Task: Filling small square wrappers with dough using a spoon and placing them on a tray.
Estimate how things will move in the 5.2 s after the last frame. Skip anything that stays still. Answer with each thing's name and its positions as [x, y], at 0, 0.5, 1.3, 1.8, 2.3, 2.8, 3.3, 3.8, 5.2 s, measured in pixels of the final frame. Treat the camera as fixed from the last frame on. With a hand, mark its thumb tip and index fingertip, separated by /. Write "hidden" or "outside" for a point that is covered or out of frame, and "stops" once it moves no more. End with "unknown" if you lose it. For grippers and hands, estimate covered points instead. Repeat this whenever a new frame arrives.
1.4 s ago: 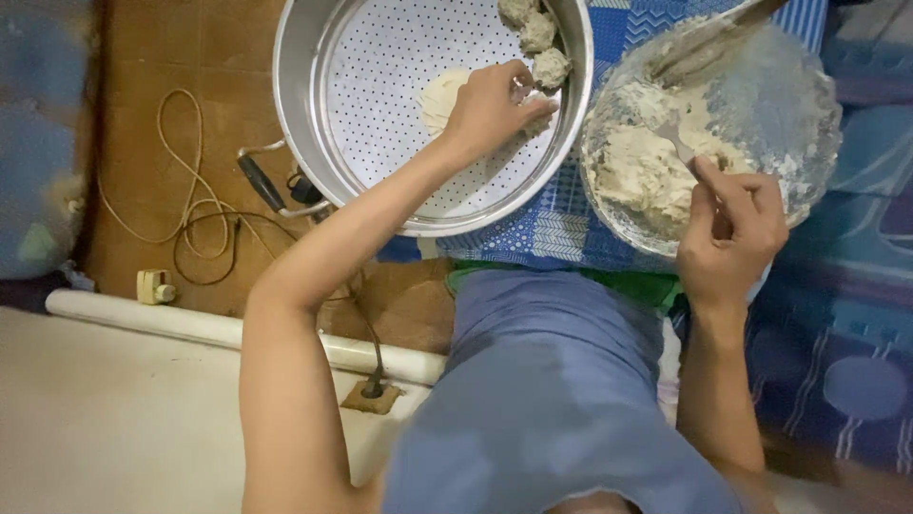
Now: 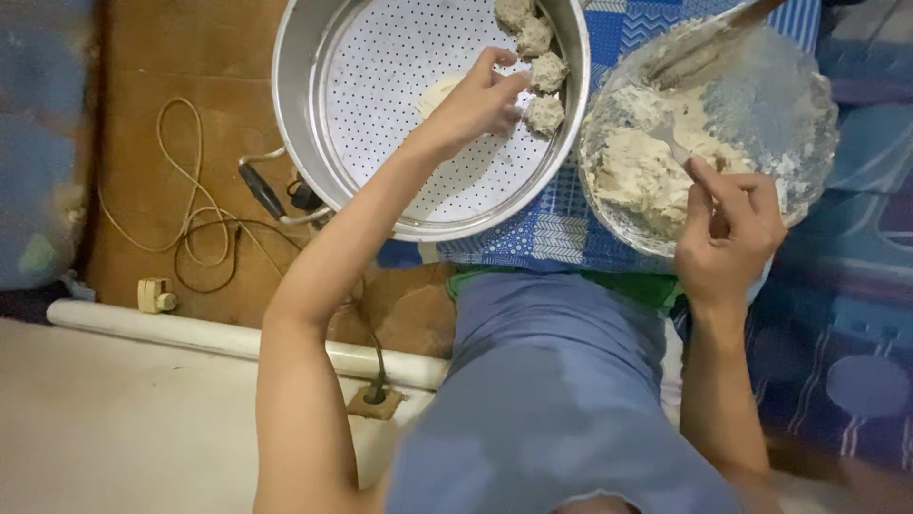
small square wrapper: [439, 97] [439, 97] [439, 97] [466, 102] [468, 98] [468, 84] [568, 129] [576, 148] [586, 155]
small metal spoon: [680, 151] [680, 152] [679, 153] [679, 153] [680, 153] [704, 146] [724, 210] hidden [765, 212]
left hand: [529, 74]/[520, 63] [529, 64]/[531, 58] [473, 107]/[470, 80] [473, 118]/[455, 90] [450, 102]/[454, 83] [433, 93]/[468, 57] [535, 139]/[522, 89] [535, 148]/[537, 131] [544, 160]/[546, 130]
right hand: [700, 179]/[695, 162] [698, 178]/[694, 162] [696, 179]/[696, 162] [697, 176]/[693, 160] [700, 183]/[695, 164] [713, 178]/[714, 159] [734, 213]/[750, 211] [712, 229]/[709, 245] [797, 229]/[800, 223]

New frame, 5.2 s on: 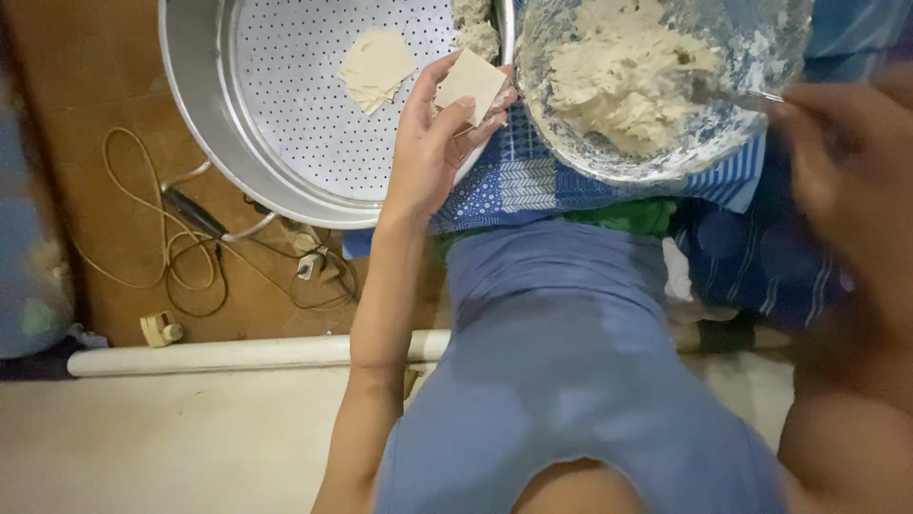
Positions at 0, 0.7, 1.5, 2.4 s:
small metal spoon: [739, 97] [664, 121] [712, 116] [677, 102]
right hand: [778, 107]/[781, 100] [738, 138]/[712, 161] [735, 119]/[746, 107] [692, 93]/[712, 95]

